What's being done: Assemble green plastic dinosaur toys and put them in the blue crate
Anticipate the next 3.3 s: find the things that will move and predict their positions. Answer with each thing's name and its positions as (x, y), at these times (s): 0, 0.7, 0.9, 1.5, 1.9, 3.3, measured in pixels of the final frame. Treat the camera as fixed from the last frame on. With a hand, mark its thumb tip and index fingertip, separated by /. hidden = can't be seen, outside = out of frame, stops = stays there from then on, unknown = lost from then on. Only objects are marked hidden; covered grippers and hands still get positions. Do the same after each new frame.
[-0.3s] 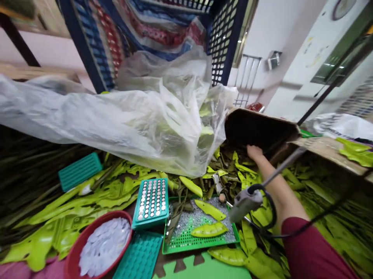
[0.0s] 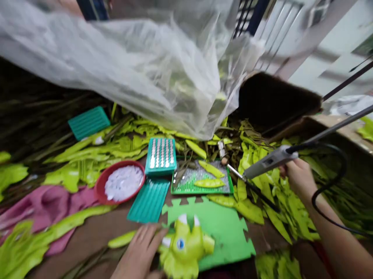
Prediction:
green dinosaur bow toy: (184, 248) (187, 240) (186, 242) (185, 243) outside (165, 249)
brown plastic bow limb: hidden (212, 199) (230, 228) (217, 239) hidden (228, 232)
left hand: (154, 255)/(167, 230) (159, 250)/(174, 230) (158, 251)/(172, 234) (158, 251)/(174, 232) outside/(182, 276) (177, 275)/(184, 247)
right hand: (279, 153)/(274, 152) (219, 215)/(219, 194) (234, 241)/(229, 223) (230, 254)/(220, 233) (221, 261)/(216, 251) (191, 268)/(180, 244)

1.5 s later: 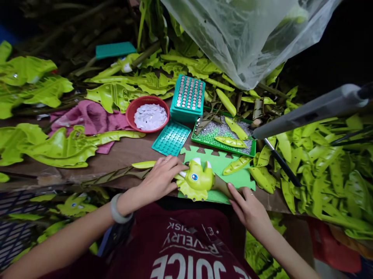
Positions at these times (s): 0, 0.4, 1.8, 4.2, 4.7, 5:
green dinosaur bow toy: (196, 180) (203, 207) (179, 178) hidden hidden hidden
brown plastic bow limb: (224, 187) hidden (239, 183) hidden hidden hidden
left hand: (173, 178)/(188, 170) (180, 210)/(193, 197) (186, 196)/(195, 181) unknown
right hand: (232, 200)/(228, 184) (224, 201)/(222, 194) (199, 196)/(193, 178) (340, 150)/(347, 149) outside (217, 201)/(220, 205)

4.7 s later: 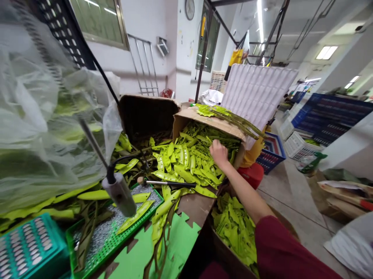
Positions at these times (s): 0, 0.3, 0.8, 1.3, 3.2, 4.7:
brown plastic bow limb: hidden hidden (159, 233) (167, 245) outside (151, 278)
green limb cover, hollow half: hidden (176, 266) (167, 265) (165, 265) hidden hidden
right hand: (208, 149)/(209, 148) outside outside/(158, 262) outside/(159, 276) outside outside

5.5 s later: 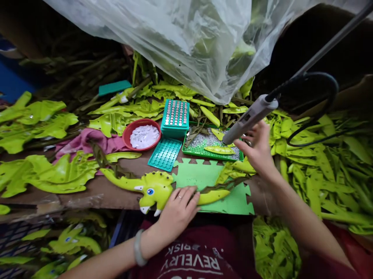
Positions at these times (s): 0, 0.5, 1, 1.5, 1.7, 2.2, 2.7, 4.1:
green dinosaur bow toy: (156, 191) (158, 186) (158, 186) (158, 186) (158, 186) (156, 182) (155, 184) hidden
gray electric screwdriver: (249, 119) (316, 129) (294, 134) (287, 136) (262, 136) (259, 135) (268, 201) (278, 183)
brown plastic bow limb: (219, 188) (203, 191) (203, 191) (203, 191) (203, 191) (215, 184) (219, 185) hidden
small ribbed green plastic cover: (220, 150) (227, 140) (230, 137) (222, 133) (217, 130) stops
small smooth green plastic cover: (219, 135) (226, 131) (233, 127) (232, 133) (231, 136) (231, 136) (231, 136) hidden
left hand: (196, 203)/(197, 196) (219, 137)/(218, 139) (225, 143)/(227, 135) (229, 142)/(239, 137) (217, 159)/(219, 155) (196, 200)/(207, 192) (205, 202)/(208, 191) unknown
right hand: (232, 142)/(247, 124) (283, 139)/(282, 123) (249, 133)/(255, 126) (251, 137)/(253, 129) (234, 140)/(237, 133) (232, 138)/(235, 134) (243, 197)/(242, 174) (233, 201)/(226, 176)

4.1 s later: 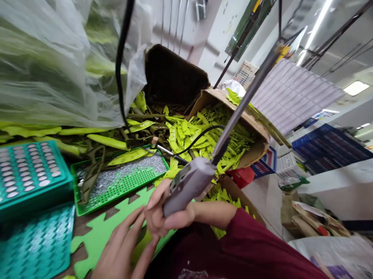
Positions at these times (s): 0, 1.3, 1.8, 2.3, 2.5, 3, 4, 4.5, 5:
gray electric screwdriver: (188, 186) (181, 138) (170, 134) (180, 137) (176, 139) (166, 143) (150, 272) outside outside
brown plastic bow limb: hidden (164, 202) (164, 202) (164, 202) (164, 202) (142, 222) (137, 227) (131, 233) (129, 234)
green limb cover, smooth half: hidden (153, 235) (153, 235) (153, 235) (153, 235) (156, 236) (158, 227) (156, 227) (154, 228)
right hand: (162, 236)/(148, 213) (161, 143)/(164, 146) (147, 144)/(154, 138) (157, 145)/(160, 143) (156, 146)/(161, 140) (146, 154)/(151, 149) outside/(127, 260) outside outside

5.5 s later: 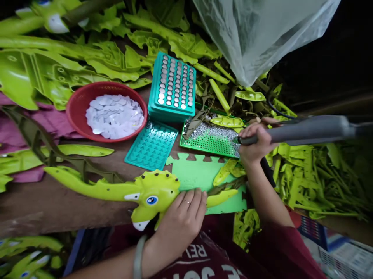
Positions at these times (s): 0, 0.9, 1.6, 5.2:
gray electric screwdriver: (256, 278) hidden (309, 157) (238, 144)

